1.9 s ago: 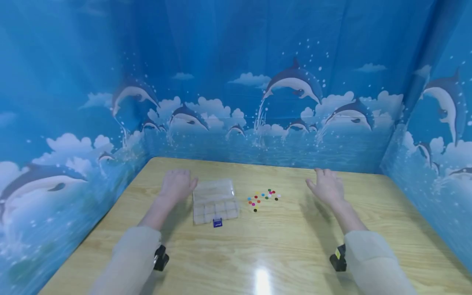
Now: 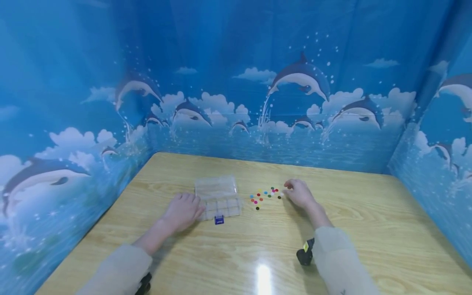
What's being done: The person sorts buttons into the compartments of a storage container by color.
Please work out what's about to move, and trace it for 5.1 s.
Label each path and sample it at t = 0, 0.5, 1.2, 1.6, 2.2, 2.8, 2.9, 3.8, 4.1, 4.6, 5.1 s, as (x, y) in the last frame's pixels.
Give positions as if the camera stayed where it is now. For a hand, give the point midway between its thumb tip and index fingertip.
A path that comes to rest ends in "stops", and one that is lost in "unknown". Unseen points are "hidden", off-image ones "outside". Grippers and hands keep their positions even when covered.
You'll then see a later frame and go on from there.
white button: (282, 193) (282, 193) (282, 194) (282, 194) (282, 194) (285, 190) (284, 188) (257, 184) (248, 184) (235, 188) (221, 191)
right hand: (284, 188) (283, 190) (282, 192) (282, 193) (283, 194) (285, 189) (285, 187) (258, 183) (248, 184) (234, 188) (222, 191)

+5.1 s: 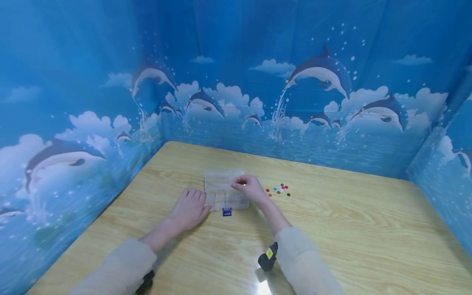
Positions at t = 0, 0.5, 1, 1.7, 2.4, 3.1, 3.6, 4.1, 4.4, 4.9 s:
white button: (231, 185) (221, 186) (216, 187) (214, 190) (213, 194) (212, 198) stops
right hand: (231, 185) (221, 185) (214, 186) (213, 189) (216, 185) (246, 171) (266, 172) (279, 175) (282, 181) (284, 189)

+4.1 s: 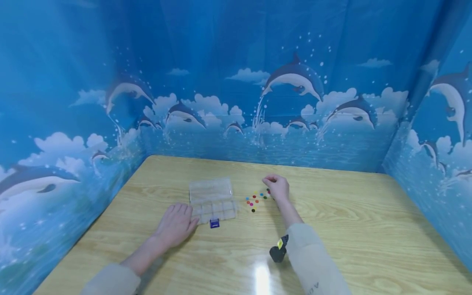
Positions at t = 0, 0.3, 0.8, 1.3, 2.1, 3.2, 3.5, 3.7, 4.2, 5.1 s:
white button: (269, 195) (269, 195) (269, 195) (269, 195) (269, 196) (269, 196) (269, 195) (270, 193) (265, 188) (248, 186)
right hand: (263, 179) (267, 186) (269, 193) (269, 195) (269, 196) (269, 197) (270, 195) (270, 192) (265, 188) (247, 185)

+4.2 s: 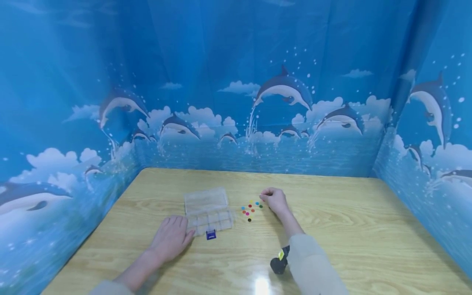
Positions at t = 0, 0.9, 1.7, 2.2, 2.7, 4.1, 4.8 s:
white button: (260, 196) (242, 194) (224, 196) (213, 200) (203, 204) (193, 211) (194, 220)
right hand: (260, 196) (242, 193) (224, 195) (212, 199) (203, 203) (192, 210) (194, 208)

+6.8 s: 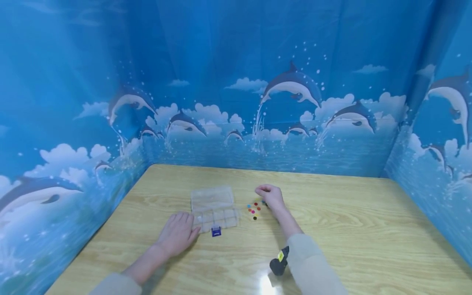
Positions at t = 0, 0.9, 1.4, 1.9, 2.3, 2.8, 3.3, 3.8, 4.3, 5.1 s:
red button: (273, 198) (273, 198) (273, 198) (273, 198) (274, 198) (273, 198) (272, 191) (258, 189) (246, 188) (228, 192)
right hand: (255, 190) (276, 190) (274, 194) (273, 196) (273, 198) (274, 198) (273, 190) (259, 187) (245, 187) (229, 191)

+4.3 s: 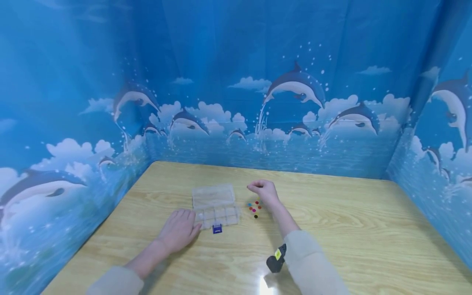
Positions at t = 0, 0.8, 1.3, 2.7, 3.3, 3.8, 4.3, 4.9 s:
red button: (248, 187) (230, 191) (224, 193) (211, 203) (210, 204) (212, 211) stops
right hand: (247, 186) (231, 190) (224, 193) (210, 202) (210, 203) (214, 197) (228, 192) (244, 190)

